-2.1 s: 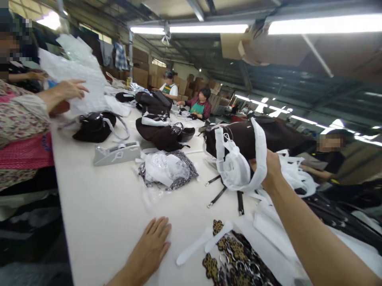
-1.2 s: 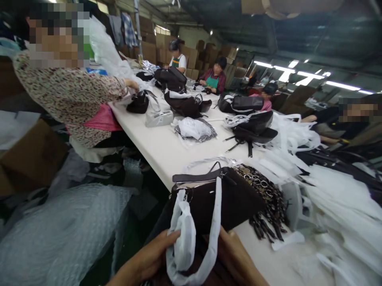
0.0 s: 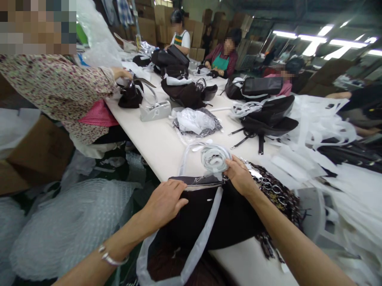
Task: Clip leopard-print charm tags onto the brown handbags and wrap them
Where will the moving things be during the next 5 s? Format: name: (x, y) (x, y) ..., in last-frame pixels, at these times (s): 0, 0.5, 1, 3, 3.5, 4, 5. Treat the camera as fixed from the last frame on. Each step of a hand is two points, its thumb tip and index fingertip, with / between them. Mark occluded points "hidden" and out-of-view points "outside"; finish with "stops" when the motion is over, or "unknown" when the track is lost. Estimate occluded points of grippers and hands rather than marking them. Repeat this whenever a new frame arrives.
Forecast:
dark brown handbag with white-wrapped handles: (212, 214) (224, 216) (223, 221) (210, 208) (216, 215) (234, 233) (234, 233)
coiled white-wrapped strap: (215, 158) (205, 175) hidden hidden hidden hidden hidden
leopard-print charm with metal ring and cord: hidden hidden hidden hidden (285, 202) (303, 233) (259, 265)
left hand: (185, 200)/(186, 190) (197, 203)/(195, 203) (204, 189)/(201, 188) (192, 172)/(184, 167) (192, 174)/(187, 160) (241, 213)/(242, 201) (251, 245)/(246, 246)
right hand: (226, 160)/(221, 158) (216, 169)/(207, 168) (207, 197)/(208, 194) (261, 213)/(264, 208) (286, 194)/(283, 193) (308, 221)/(298, 215) (255, 247)/(247, 239)

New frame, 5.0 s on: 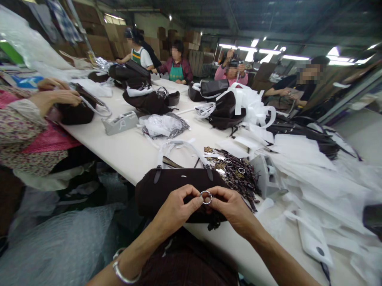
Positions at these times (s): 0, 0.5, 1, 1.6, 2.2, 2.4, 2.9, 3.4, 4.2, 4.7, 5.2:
dark brown handbag with white-wrapped handles: (178, 193) (178, 193) (178, 193) (178, 193) (187, 193) (186, 194) (183, 194) (182, 196) (182, 200) (185, 197) (185, 197)
leopard-print charm with metal ring and cord: (210, 211) (196, 209) (202, 206) (215, 209) (217, 188) (215, 188) (211, 189) (211, 189) (211, 185) (207, 187) (205, 194)
left hand: (202, 198)/(201, 202) (197, 189)/(194, 196) (195, 190)/(195, 194) (208, 186)/(202, 194) (211, 166)/(206, 169) (211, 166)/(208, 166) (210, 168)/(208, 165) (209, 169)/(208, 166) (207, 170)/(205, 170) (209, 179)/(206, 184) (212, 186)/(210, 187)
right hand: (206, 200)/(204, 199) (194, 205)/(191, 186) (201, 191)/(200, 194) (211, 188)/(211, 196) (215, 163)/(217, 167) (214, 163)/(215, 167) (213, 164)/(213, 168) (213, 168)/(213, 171) (210, 169)/(209, 171) (211, 185)/(214, 179) (212, 205)/(210, 201)

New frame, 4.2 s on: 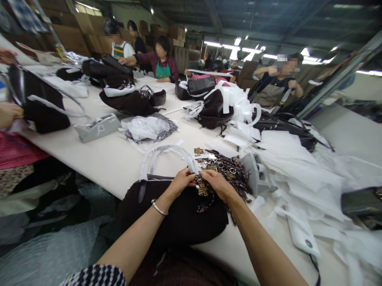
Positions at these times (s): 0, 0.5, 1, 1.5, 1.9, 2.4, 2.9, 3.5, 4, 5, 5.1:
leopard-print charm with metal ring and cord: (204, 191) (199, 194) (198, 202) (192, 205) (201, 202) (195, 197) (195, 197) (195, 197) (193, 203) stops
thin dark pin: hidden hidden hidden hidden hidden hidden hidden (212, 194) (204, 192) (196, 182) (196, 182)
left hand: (198, 176)/(196, 175) (201, 187)/(197, 192) (204, 194)/(202, 195) (204, 193)/(200, 195) (216, 197)/(214, 186) (269, 232)/(270, 234) (247, 236)/(248, 245) (206, 200)/(212, 212) (197, 191)/(199, 197) (194, 193)/(191, 188) (193, 194)/(190, 188)
right hand: (201, 175)/(200, 176) (203, 193)/(206, 186) (205, 217)/(203, 212) (287, 221)/(284, 223) (274, 228)/(263, 222) (275, 227)/(269, 224) (271, 228)/(268, 224) (225, 194)/(220, 190) (216, 180)/(213, 175) (203, 182)/(201, 183) (202, 181)/(200, 182)

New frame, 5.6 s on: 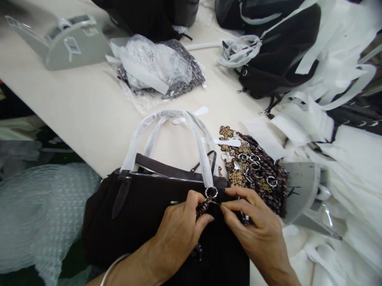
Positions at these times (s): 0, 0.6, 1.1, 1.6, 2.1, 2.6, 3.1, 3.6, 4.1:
thin dark pin: (216, 203) (216, 203) (218, 203) (221, 202) (216, 200) (214, 200) (213, 200) (213, 199) (220, 193)
left hand: (207, 215)/(204, 204) (204, 209)/(205, 206) (200, 204)/(206, 202) (205, 199)/(207, 203) (201, 198)/(205, 200) (203, 198)/(206, 201) (209, 197)/(207, 203) (202, 190)/(206, 196) (211, 183)/(209, 188)
right hand: (228, 206)/(223, 208) (228, 206)/(225, 208) (229, 206)/(227, 209) (232, 207)/(231, 209) (227, 202)/(225, 206) (223, 200)/(220, 206) (221, 200)/(217, 204) (222, 203)/(218, 204) (228, 194)/(222, 193)

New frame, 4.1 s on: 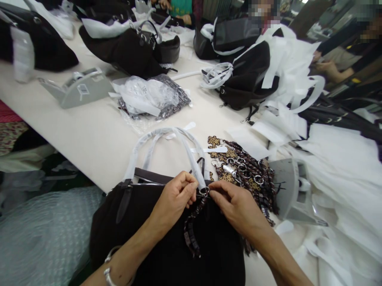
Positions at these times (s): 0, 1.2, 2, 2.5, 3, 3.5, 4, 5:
leopard-print charm with metal ring and cord: (193, 217) (193, 220) (193, 223) (193, 223) (193, 223) (203, 203) (200, 211) (188, 230)
left hand: (197, 183)/(197, 188) (197, 188)/(195, 191) (193, 190)/(200, 193) (195, 190)/(198, 192) (198, 190)/(200, 190) (208, 190)/(210, 195) (208, 196)/(209, 199) (202, 194)/(203, 198)

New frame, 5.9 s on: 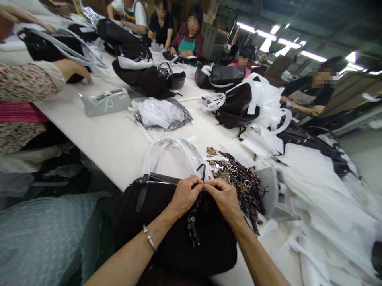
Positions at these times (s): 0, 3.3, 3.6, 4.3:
white wrapping sheet: hidden outside (343, 250) (188, 258)
right hand: (206, 185)/(205, 185) outside outside/(367, 244) (212, 204)/(207, 206)

